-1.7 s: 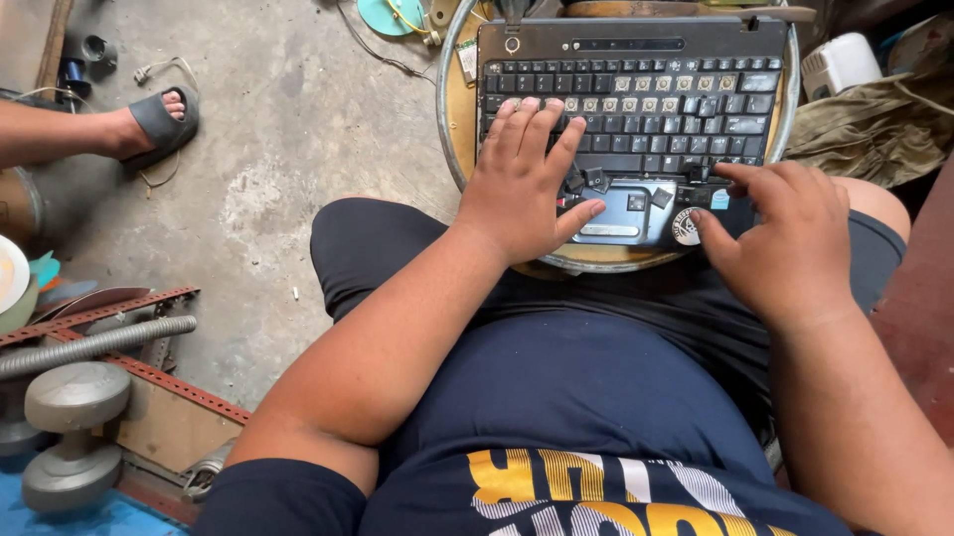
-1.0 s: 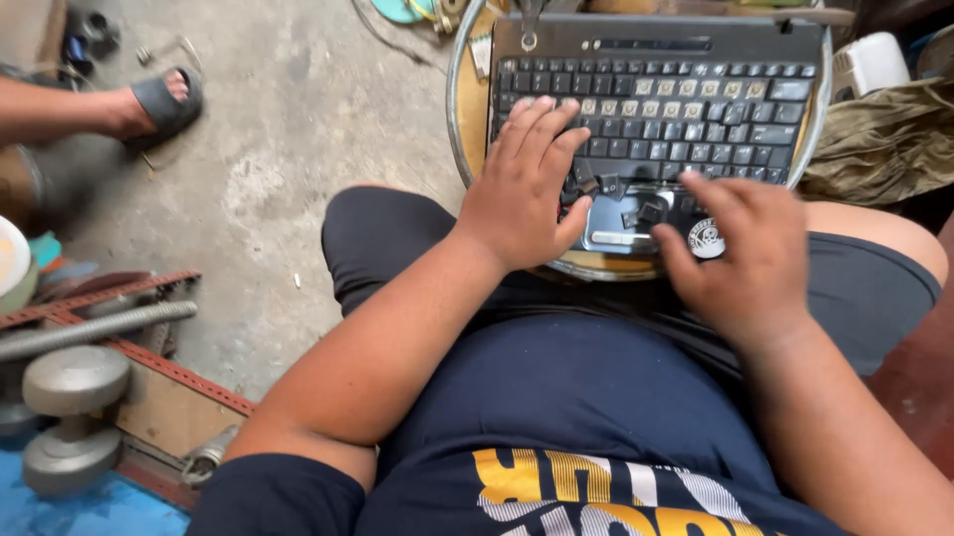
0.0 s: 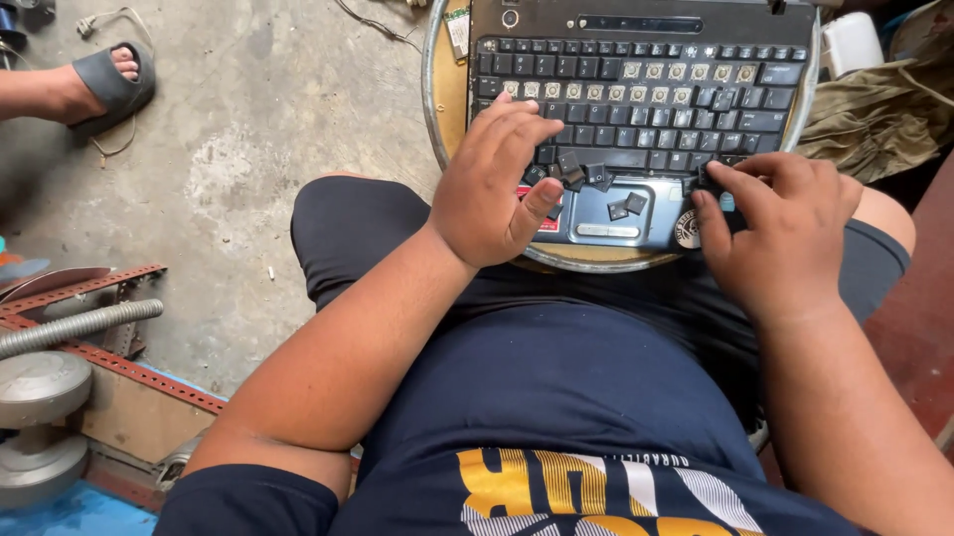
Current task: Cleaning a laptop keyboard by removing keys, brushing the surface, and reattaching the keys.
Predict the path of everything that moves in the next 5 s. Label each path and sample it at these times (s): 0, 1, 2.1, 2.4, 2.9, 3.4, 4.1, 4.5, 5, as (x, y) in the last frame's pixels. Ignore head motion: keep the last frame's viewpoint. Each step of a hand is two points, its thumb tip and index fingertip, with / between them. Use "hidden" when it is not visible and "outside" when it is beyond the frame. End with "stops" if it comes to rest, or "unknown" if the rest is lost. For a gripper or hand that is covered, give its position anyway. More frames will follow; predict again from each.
wooden brush with black bristles: outside outside outside outside outside outside outside (675, 161) (664, 146)
small black keycap: (707, 177) (734, 175) (687, 143) (662, 187) (597, 231) (587, 235) (596, 143) (638, 193) (660, 202)
left hand: (562, 182)/(556, 126) (584, 184)/(565, 130) (640, 160)/(649, 127) (644, 206)/(645, 165) (578, 246)/(579, 239) (569, 252)/(571, 251) (577, 172)/(590, 139) (613, 220)/(621, 195) (634, 226)/(637, 209)
right hand: (703, 194)/(716, 164) (740, 194)/(755, 166) (692, 162)/(713, 148) (667, 225)/(673, 199) outside outside (808, 230)/(775, 217) (687, 335)/(649, 289) (679, 255)/(701, 103)

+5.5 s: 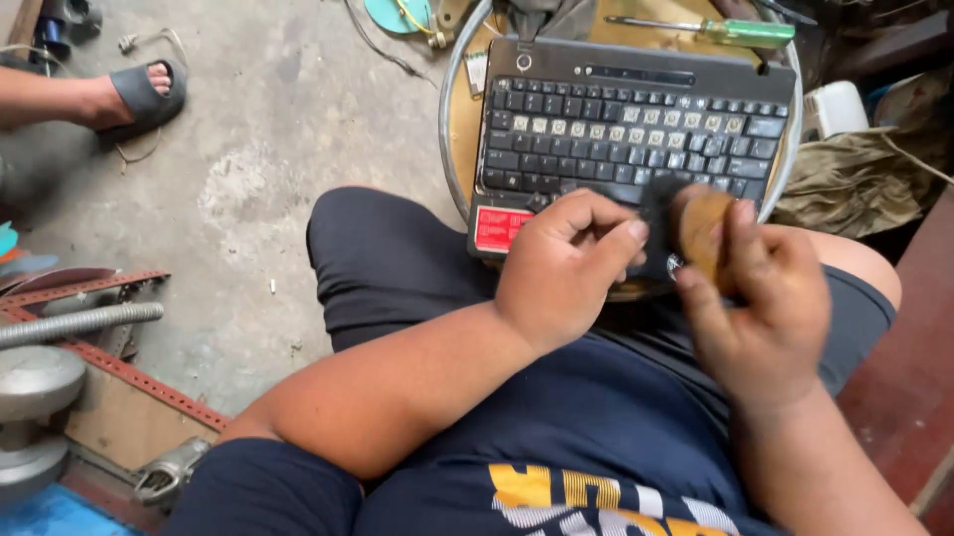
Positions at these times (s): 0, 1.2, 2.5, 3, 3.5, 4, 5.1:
wooden brush with black bristles: (692, 231) (655, 126) (704, 85) (724, 90) (726, 126) (753, 262) (835, 326)
small black keycap: hidden (654, 250) hidden (689, 168) (748, 269) hidden hidden
left hand: (633, 234)/(634, 240) (635, 260)/(634, 257) (596, 208)/(594, 197) (666, 189)/(679, 193) (720, 272)/(729, 258) (743, 308)/(758, 307) (703, 295)/(740, 315)
right hand: (688, 276)/(731, 204) (709, 231)/(737, 168) (767, 213)/(801, 147) (776, 253)/(874, 188) (798, 243)/(892, 172) (756, 286)/(814, 208) (833, 334)/(903, 246)

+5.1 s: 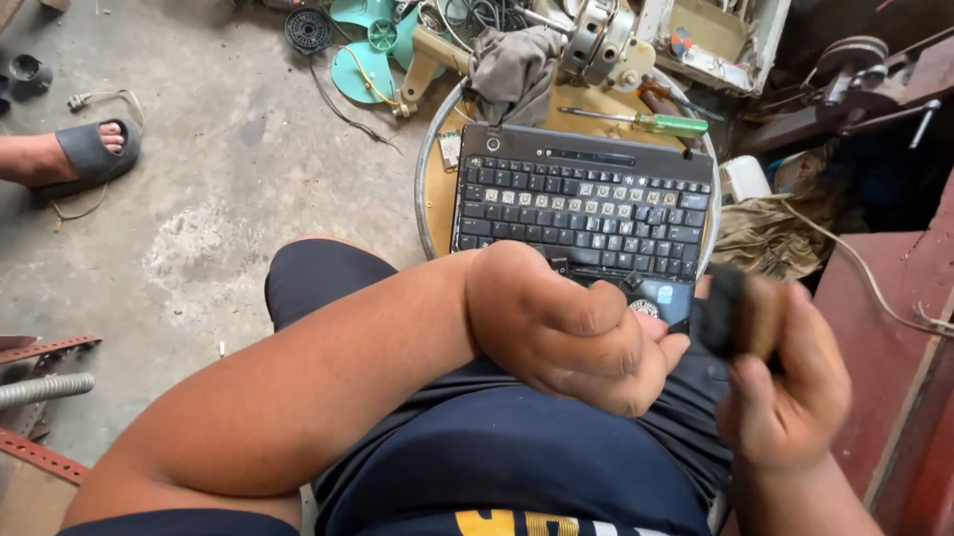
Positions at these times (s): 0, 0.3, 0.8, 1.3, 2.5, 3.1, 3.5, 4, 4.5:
wooden brush with black bristles: (741, 314) (734, 310) (722, 320) (733, 306) (704, 284) (714, 267) (727, 312) (679, 290) (638, 277)
small black keycap: hidden hidden (672, 301) (665, 287) (660, 276) (664, 289) (657, 301) (624, 255) (606, 261)
left hand: (644, 321)/(673, 338) (667, 325)/(684, 313) (652, 313)/(668, 289) (643, 305)/(657, 279) (642, 288)/(649, 280) (645, 295)/(657, 290) (645, 303)/(658, 311) (609, 264)/(612, 259) (591, 273)/(598, 268)
right hand: (742, 361)/(786, 288) (739, 353)/(778, 268) (739, 358)/(705, 278) (767, 333)/(686, 265) (685, 308)/(713, 274) (694, 288)/(730, 260) (714, 345)/(740, 294) (654, 320)/(696, 276) (623, 308)/(653, 270)

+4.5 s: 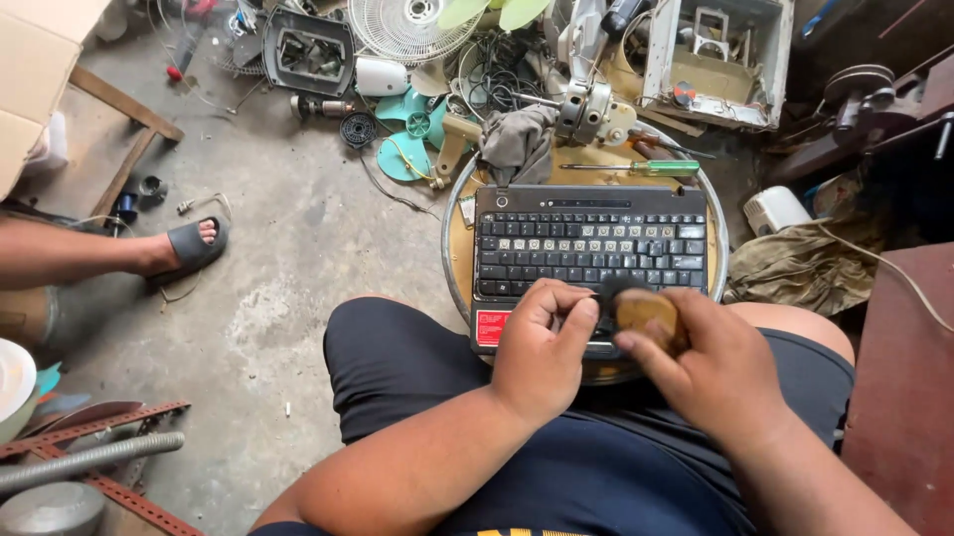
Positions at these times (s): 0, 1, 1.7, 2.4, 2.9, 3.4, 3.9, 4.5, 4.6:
wooden brush with black bristles: (638, 313) (666, 331) (639, 317) (643, 323) (650, 323) (664, 316) (635, 314) stops
left hand: (587, 312)/(593, 306) (601, 318)/(606, 315) (597, 322)/(600, 314) (602, 319)/(604, 315) (612, 315)/(616, 314) (601, 296)/(603, 298) (601, 304)/(605, 309) (609, 303)/(612, 308) (612, 303)/(615, 308)
right hand: (627, 343)/(653, 306) (649, 365)/(685, 305) (629, 344)/(655, 303) (630, 353)/(654, 304) (646, 354)/(642, 317) (643, 337)/(663, 277) (624, 338)/(633, 284) stops

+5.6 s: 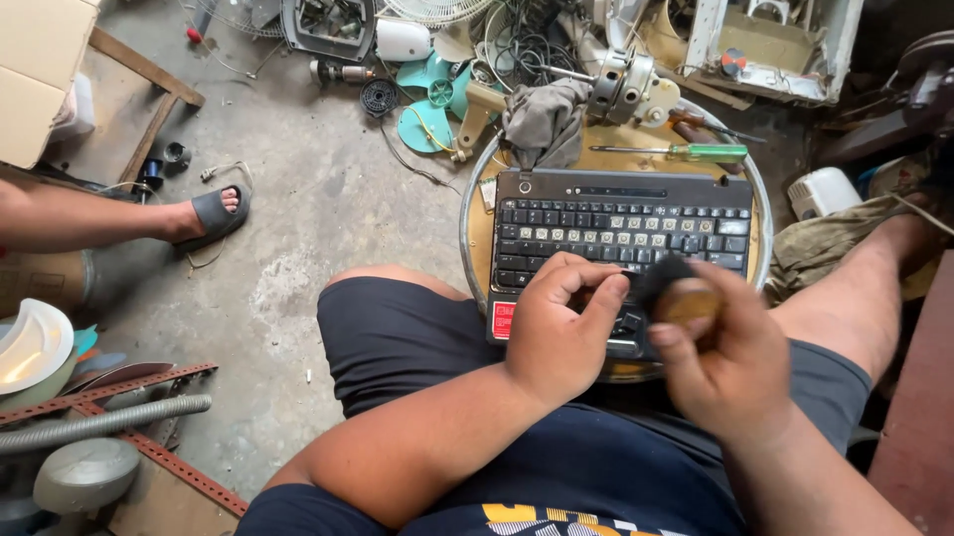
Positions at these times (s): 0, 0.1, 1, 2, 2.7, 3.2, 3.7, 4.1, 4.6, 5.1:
wooden brush with black bristles: (678, 298) (662, 278) (642, 310) (644, 340) (641, 343) (639, 342) (653, 311) (688, 314) (640, 336) (656, 316)
right hand: (661, 330)/(697, 264) (634, 302)/(677, 251) (618, 338)/(647, 277) (627, 365)/(628, 312) (623, 370)/(625, 320) (622, 368)/(626, 315) (633, 329)/(645, 273) (664, 328)/(694, 271) (619, 362)/(620, 308) (637, 331)/(646, 277)

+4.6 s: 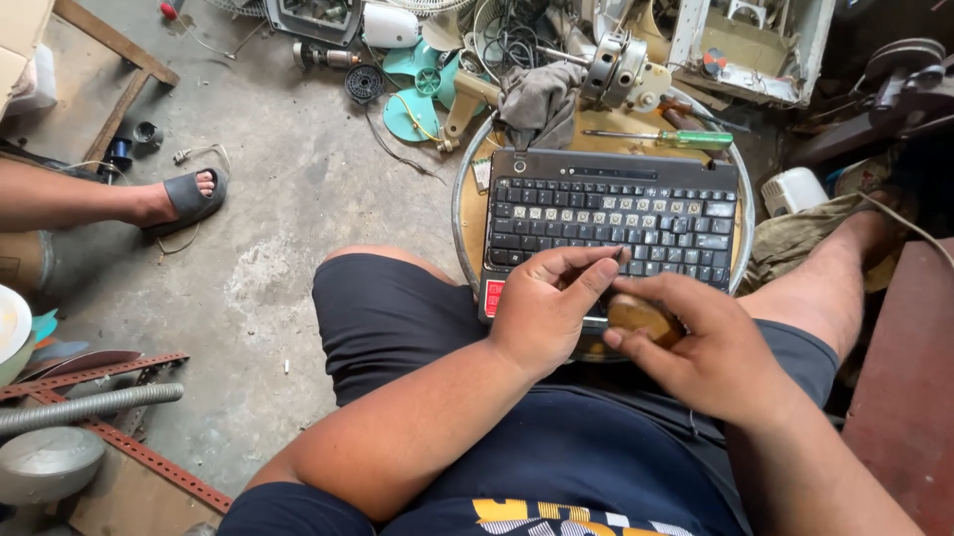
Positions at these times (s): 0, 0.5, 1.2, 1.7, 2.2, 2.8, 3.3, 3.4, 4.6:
wooden brush with black bristles: (639, 317) (655, 297) (668, 275) (654, 287) (645, 289) (656, 296) (672, 278) (651, 294) (659, 304)
left hand: (609, 269)/(618, 255) (612, 284)/(619, 272) (612, 283)/(615, 274) (615, 276)/(616, 272) (605, 270)/(615, 262) (593, 263)/(603, 256) (599, 272)/(611, 265) stops
right hand: (618, 343)/(619, 290) (636, 313)/(645, 259) (652, 286)/(659, 232) (631, 295)/(635, 240) (626, 294)/(636, 254) (637, 308)/(655, 253) (653, 288)/(671, 246) (635, 316)/(647, 257) (669, 273)/(649, 249)

